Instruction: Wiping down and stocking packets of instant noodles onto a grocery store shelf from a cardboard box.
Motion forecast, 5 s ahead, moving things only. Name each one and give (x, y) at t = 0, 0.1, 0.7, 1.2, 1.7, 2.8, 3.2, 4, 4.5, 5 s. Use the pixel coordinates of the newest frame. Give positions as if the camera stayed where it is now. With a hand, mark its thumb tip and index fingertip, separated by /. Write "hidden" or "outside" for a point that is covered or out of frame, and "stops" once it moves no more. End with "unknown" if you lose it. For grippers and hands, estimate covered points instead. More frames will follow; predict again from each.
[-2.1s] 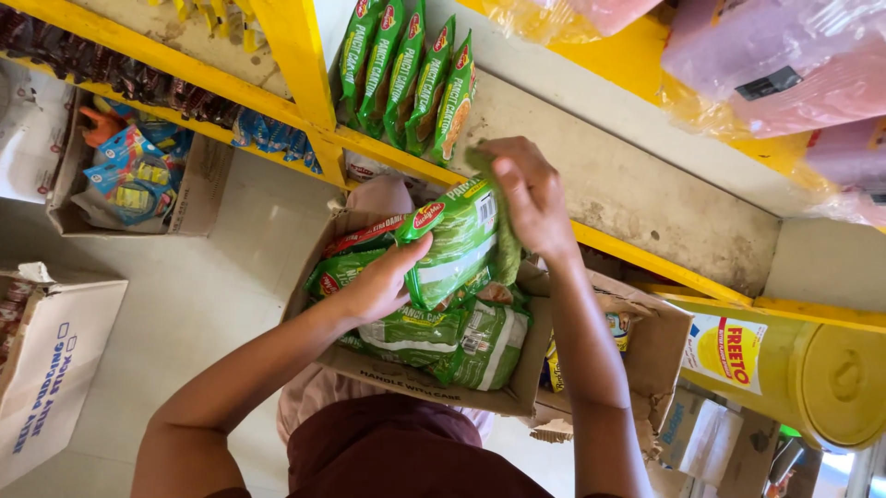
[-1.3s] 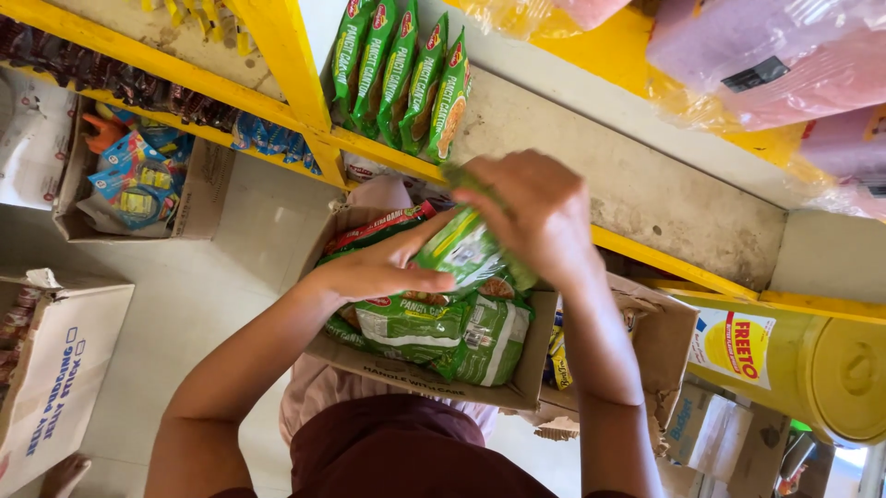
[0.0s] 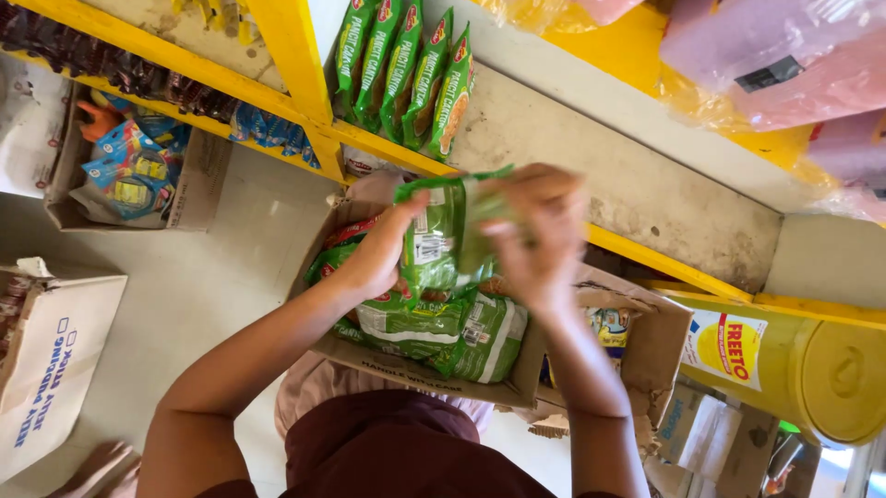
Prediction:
green Pancit Canton noodle packet: (443, 228) (441, 210) (417, 174) (422, 213) (443, 235) (451, 245) (453, 245) (444, 259) (450, 253) (447, 235)
olive green wiping cloth: (485, 224) (451, 222) (445, 222) (464, 190) (471, 169) (486, 191) (494, 195) (470, 207) (495, 205) (503, 210)
left hand: (424, 197)/(457, 211) (410, 185)/(446, 199) (353, 161)/(415, 161) (373, 177)/(441, 173) (410, 192)/(460, 188) (413, 207)/(477, 231) (413, 200)/(472, 224) (409, 204)/(468, 232) (416, 202)/(478, 236) (402, 180)/(473, 180)
right hand: (480, 219)/(483, 182) (405, 243)/(400, 197) (395, 266)/(394, 203) (426, 192)/(425, 124) (465, 170)/(472, 108) (476, 179)/(467, 144) (481, 176)/(471, 145) (444, 215)/(428, 205) (470, 196)/(466, 187) (485, 184)/(492, 162)

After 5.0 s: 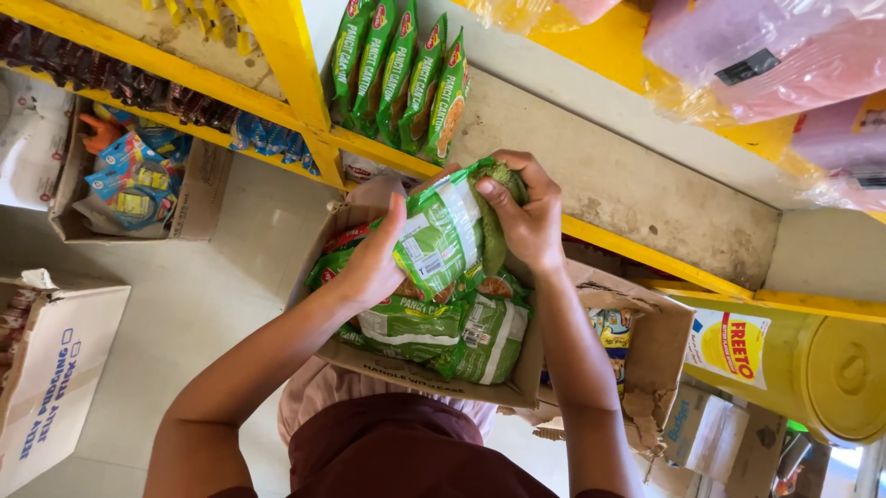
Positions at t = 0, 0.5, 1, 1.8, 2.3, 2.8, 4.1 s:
green Pancit Canton noodle packet: (443, 232) (418, 191) (405, 188) (428, 191) (474, 219) (438, 216) (449, 239)
olive green wiping cloth: (498, 208) (476, 204) (450, 156) (498, 170) (544, 172) (471, 183) (490, 203)
left hand: (398, 178)/(468, 178) (413, 186)/(461, 187) (383, 189)/(432, 175) (395, 195)/(447, 174) (394, 247)/(469, 196) (446, 234)/(454, 212) (454, 257)/(462, 209)
right hand: (480, 182)/(486, 161) (463, 215)/(467, 160) (450, 163)/(476, 103) (513, 150)/(509, 144) (549, 168)/(534, 177) (457, 209)/(466, 147) (524, 214)/(486, 182)

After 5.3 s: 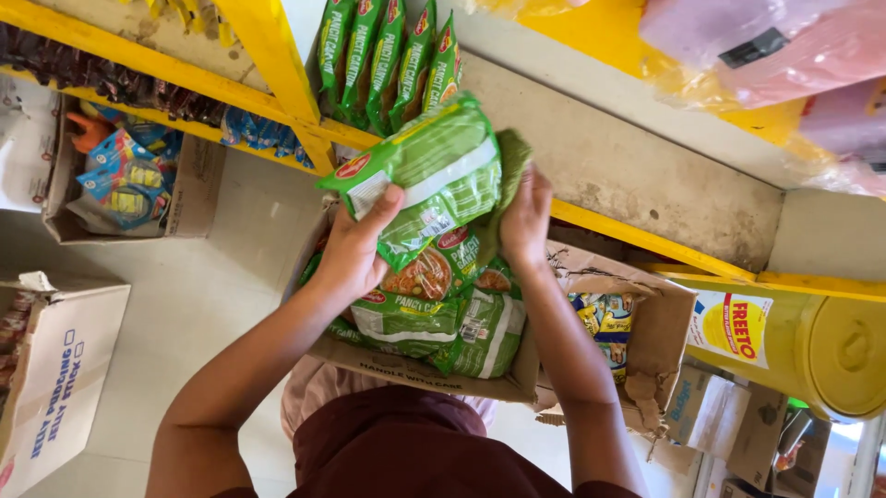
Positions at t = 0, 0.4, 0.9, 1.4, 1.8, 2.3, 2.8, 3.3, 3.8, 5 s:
green Pancit Canton noodle packet: (422, 180) (422, 202) (431, 199) (423, 186) (390, 154) (459, 207) (481, 178) (459, 168) (481, 137) (470, 93)
olive green wiping cloth: (508, 173) (497, 167) (505, 165) (518, 163) (439, 259) (435, 260) stops
left hand: (395, 186)/(405, 173) (420, 207)/(433, 205) (411, 202)/(418, 183) (396, 183)/(401, 172) (357, 172)/(362, 159) (459, 246)/(472, 237) (467, 236)/(439, 133) (451, 194)/(446, 164) (479, 150)/(477, 97) (479, 92)/(461, 63)
right hand: (522, 161)/(490, 169) (502, 164)/(511, 133) (503, 130)/(504, 149) (533, 153)/(505, 160) (416, 288)/(427, 224) (515, 206)/(460, 190) (505, 172)/(505, 147) (512, 133)/(532, 82) (510, 92)/(501, 66) (528, 69)/(534, 56)

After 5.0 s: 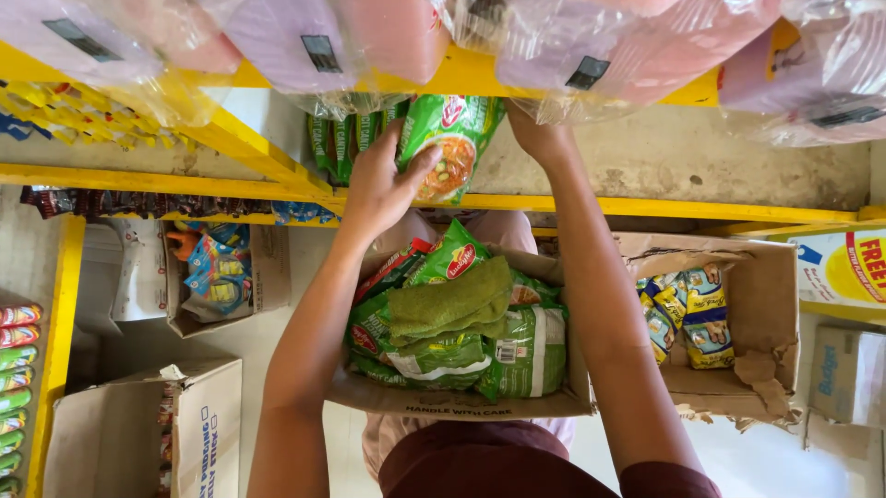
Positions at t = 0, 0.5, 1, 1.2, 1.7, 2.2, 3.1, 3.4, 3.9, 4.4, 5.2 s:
green Pancit Canton noodle packet: (447, 145) (452, 150) (465, 141) (461, 134) (452, 142) (453, 145) (455, 145) (464, 149) (468, 136) (479, 143) (451, 140)
left hand: (441, 153)/(421, 131) (444, 148)/(429, 135) (468, 131)/(445, 95) (467, 131)/(456, 78) (458, 141)/(466, 94) (448, 154)/(458, 118) (458, 128)/(452, 94) (453, 129)/(445, 124) (471, 166)/(463, 95) (484, 158)/(469, 115) (454, 162)/(447, 111)
right hand: (503, 99)/(506, 85) (507, 110)/(517, 111) (498, 118)/(501, 120) (488, 136)/(492, 115) (471, 147)/(473, 109) (466, 150)/(468, 113) (482, 137)/(478, 111) (477, 93)/(480, 100) (481, 87)/(488, 101) (495, 115)/(507, 92) (477, 109)/(469, 106)

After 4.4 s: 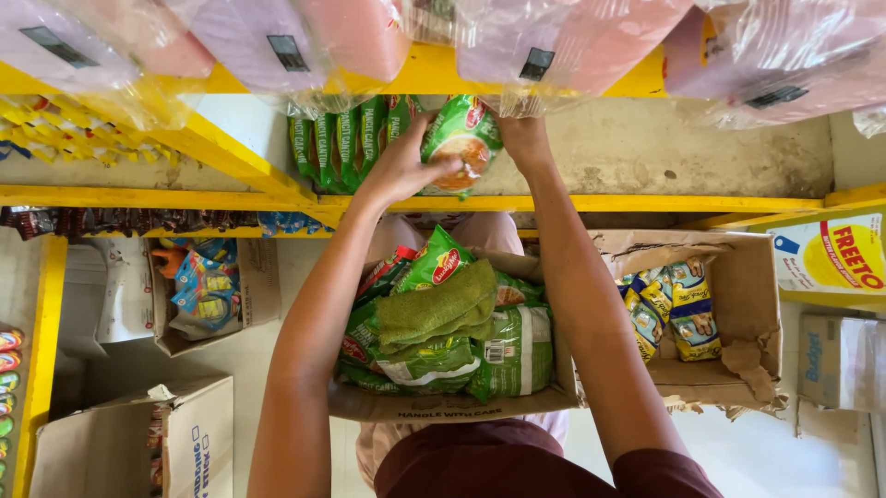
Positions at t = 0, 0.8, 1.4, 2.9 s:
green Pancit Canton noodle packet: (461, 142) (433, 141) (430, 144) (425, 143)
left hand: (465, 157)/(448, 115) (437, 162)/(427, 113) (435, 177)/(425, 122) (435, 159)/(425, 108)
right hand: (476, 115)/(487, 92) (457, 109)/(449, 107) (441, 116)/(438, 109) (450, 122)/(443, 117)

